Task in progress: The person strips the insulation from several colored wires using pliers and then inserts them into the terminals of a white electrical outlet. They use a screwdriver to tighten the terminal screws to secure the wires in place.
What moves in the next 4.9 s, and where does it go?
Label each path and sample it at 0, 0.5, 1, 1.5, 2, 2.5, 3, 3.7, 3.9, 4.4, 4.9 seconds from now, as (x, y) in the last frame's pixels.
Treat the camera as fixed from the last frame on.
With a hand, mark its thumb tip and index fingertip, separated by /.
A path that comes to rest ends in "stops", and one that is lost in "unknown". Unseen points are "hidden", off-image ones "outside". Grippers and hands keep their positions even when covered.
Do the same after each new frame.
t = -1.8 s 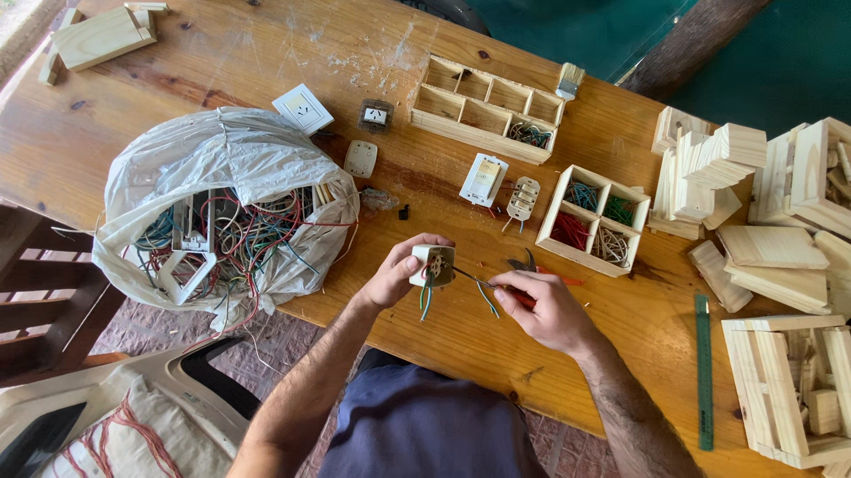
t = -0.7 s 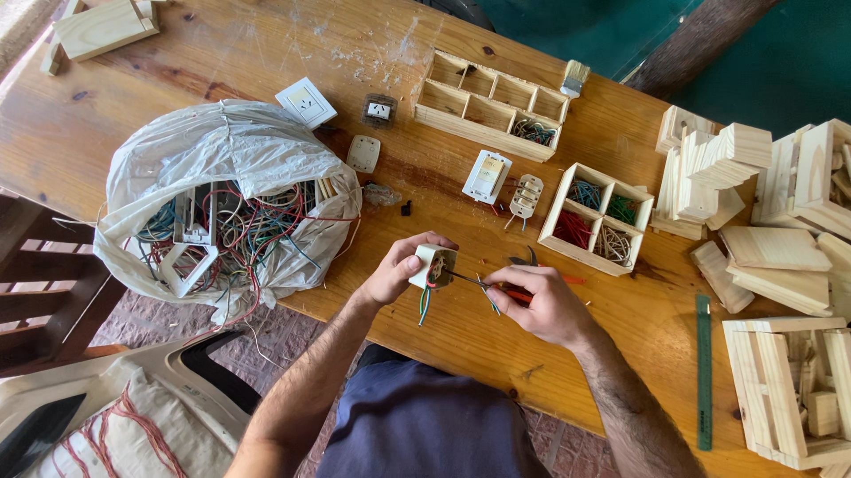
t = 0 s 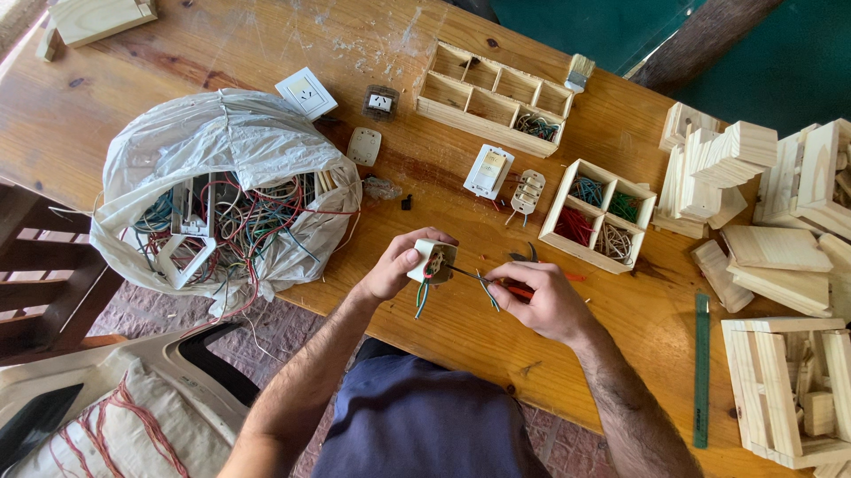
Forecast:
white electrical outlet with attached wires: (433, 262) (434, 263) (435, 263) (434, 260) (433, 259) (431, 257) (431, 254) (424, 249) (426, 246) (434, 249) (433, 248)
red-handled screwdriver: (497, 284) (495, 279) (495, 282) (494, 278) (492, 276) (492, 273) (492, 271) (493, 266) (496, 263) hidden hidden
left hand: (417, 256)/(452, 244) (422, 256)/(453, 244) (422, 254)/(454, 243) (421, 253)/(453, 240) (420, 254)/(453, 237) (421, 258)/(451, 232) (418, 254)/(449, 230) (408, 251)/(438, 227) (409, 245)/(438, 220) (425, 254)/(445, 221) (425, 252)/(445, 220)
right hand: (490, 286)/(483, 281) (488, 288)/(489, 270) (484, 291)/(495, 276) (483, 290)/(500, 271) (478, 285)/(501, 274) (476, 286)/(502, 268) (486, 278)/(502, 269) (485, 270)/(500, 266) (482, 269)/(499, 264) (448, 242)/(449, 243) (447, 243)/(448, 244)

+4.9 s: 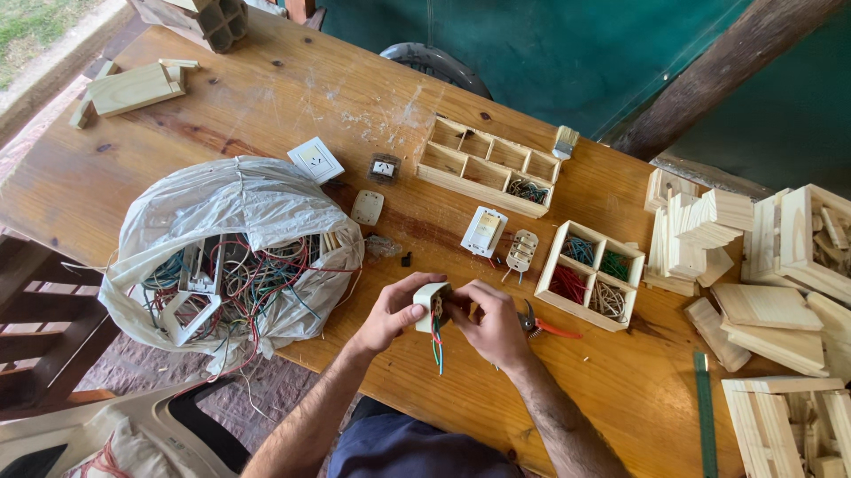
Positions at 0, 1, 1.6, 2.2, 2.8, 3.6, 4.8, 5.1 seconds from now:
short light blue wire: hidden hidden (467, 351) (475, 348) (480, 341) (492, 332) (500, 356) (500, 364)
left hand: (424, 311)/(444, 279) (420, 291)/(450, 288) (426, 337)/(436, 281) (425, 339)/(414, 278) (427, 336)/(415, 280) (422, 328)/(422, 279) (431, 394)/(422, 328) (410, 345)/(403, 298)
right hand: (446, 302)/(447, 302) (448, 320)/(447, 314) (464, 339)/(466, 333) (471, 349)/(472, 343) (481, 346)/(487, 345) (490, 330)/(487, 305) (499, 331)/(497, 325) (498, 335)/(497, 331)

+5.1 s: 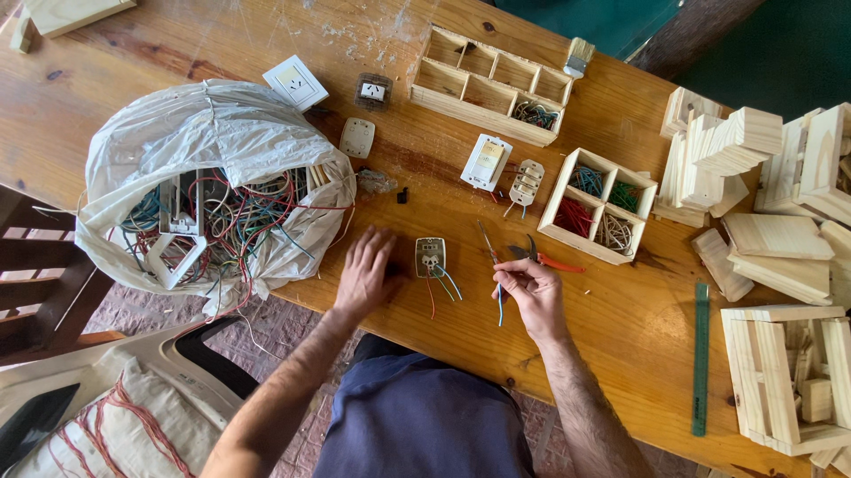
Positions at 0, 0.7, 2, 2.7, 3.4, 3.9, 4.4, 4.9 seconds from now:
white electrical outlet with attached wires: (429, 258) (429, 258) (444, 273) (456, 281) (459, 286) (465, 285) (467, 283) (471, 279)
short light blue wire: (500, 301) (493, 303) (470, 272) (477, 291) (482, 302) (487, 301) (491, 298) (495, 295)
left hand: (407, 283)/(398, 236) (408, 284)/(418, 227) (444, 302)/(448, 242) (449, 313)/(457, 251) (457, 323)/(461, 257) (464, 324)/(465, 256) (462, 318)/(465, 254) (461, 315)/(465, 250)
right hand: (498, 272)/(497, 267) (484, 273)/(487, 262) (477, 273)/(472, 271) (483, 284)/(477, 287) (482, 292)/(477, 293) (491, 286)/(482, 287) (490, 288)/(485, 288) (498, 287)/(492, 287)

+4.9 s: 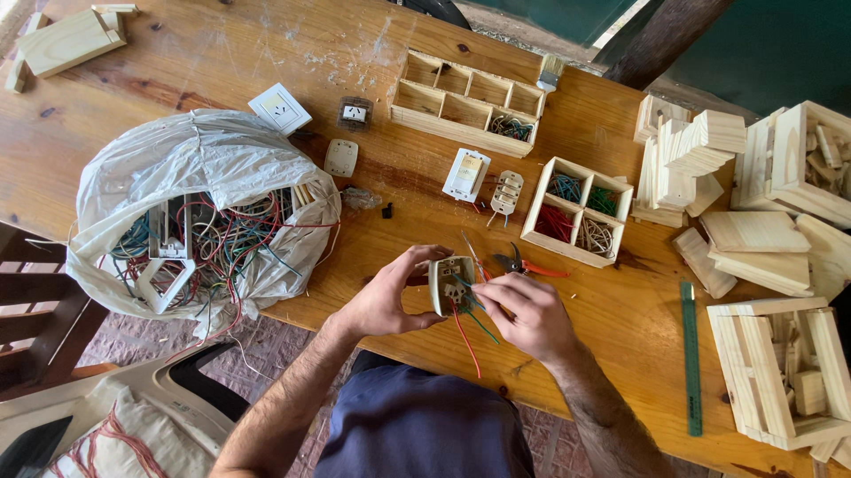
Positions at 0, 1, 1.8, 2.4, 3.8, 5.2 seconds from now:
white electrical outlet with attached wires: (452, 285) (428, 280) (414, 288) (431, 289) (435, 286) (438, 286)
short light blue wire: (476, 300) (459, 287) (439, 293) (446, 284) hidden hidden
left hand: (445, 321)/(445, 258) (418, 310)/(428, 251) (407, 312)/(414, 260) (423, 316)/(430, 261) (430, 312)/(437, 258) (439, 313)/(442, 252)
right hand: (478, 292)/(472, 292) (461, 273)/(464, 263) (453, 289)/(454, 286) (438, 278)/(435, 275) (444, 273)/(445, 270) (449, 269)/(448, 266)

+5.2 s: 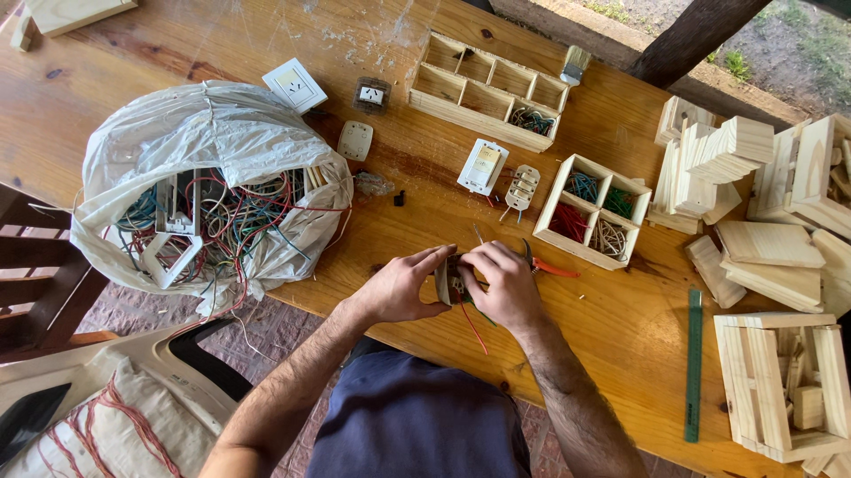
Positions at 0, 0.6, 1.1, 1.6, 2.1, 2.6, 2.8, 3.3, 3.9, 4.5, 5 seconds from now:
white electrical outlet with attached wires: (449, 280) (448, 275) (423, 268) (414, 266) (418, 271) (415, 268) (410, 268) (401, 269) (403, 268) (406, 268) (410, 261)
red-handled screwdriver: (481, 242) (481, 242) (495, 263) (512, 294) (506, 316) (486, 304) (473, 303) (446, 317) (439, 321) (440, 331) (454, 300)
short light blue wire: hidden (481, 283) (451, 294) (424, 303) (423, 310) (419, 308) (414, 306) (405, 309) (406, 309) (409, 311) (416, 304)
left hand: (448, 308)/(455, 246) (438, 306)/(447, 244) (415, 291)/(426, 238) (400, 260)/(434, 241) (405, 257)/(440, 247) (403, 255)/(436, 248) (398, 254)/(432, 247) (387, 252)/(424, 243) (386, 252)/(424, 243) (396, 257)/(432, 250) (407, 255)/(436, 243)
right hand: (462, 264)/(461, 261) (497, 256)/(495, 251) (483, 277)/(498, 265) (493, 292)/(495, 295) (484, 299)/(492, 296) (473, 297)/(484, 294) (472, 296)/(484, 294) (465, 297)/(478, 294) (465, 297)/(477, 293) (471, 298)/(479, 287) (466, 285)/(475, 294)

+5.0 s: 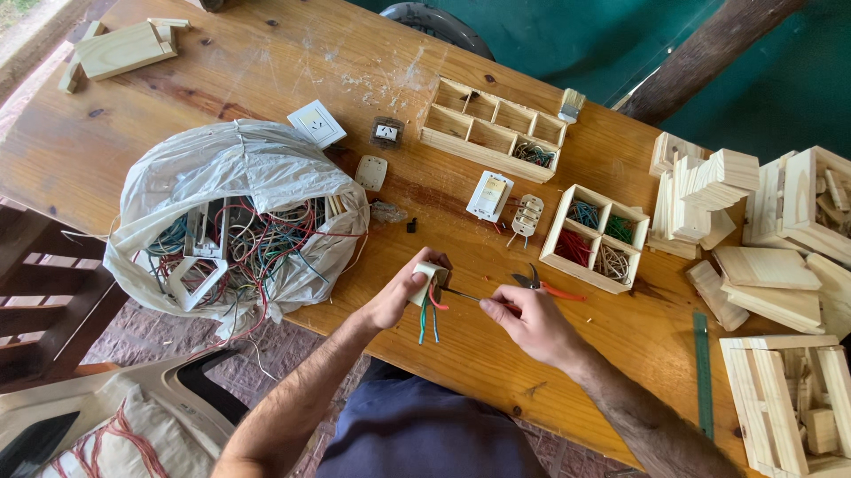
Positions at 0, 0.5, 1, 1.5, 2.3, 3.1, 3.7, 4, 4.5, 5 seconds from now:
left hand: (427, 278)/(451, 268) (417, 269)/(447, 260) (417, 264)/(447, 254) (417, 267)/(449, 255) (418, 279)/(449, 265) (417, 276)/(445, 263) (413, 275)/(443, 264) (419, 275)/(446, 266) stops
right hand: (482, 307)/(490, 316) (480, 313)/(487, 298) (487, 306)/(486, 289) (479, 318)/(488, 298) (483, 320)/(483, 304) (469, 312)/(474, 314) (467, 317)/(475, 317) (468, 310)/(472, 313) (468, 309)/(470, 311) (471, 315)/(465, 306)

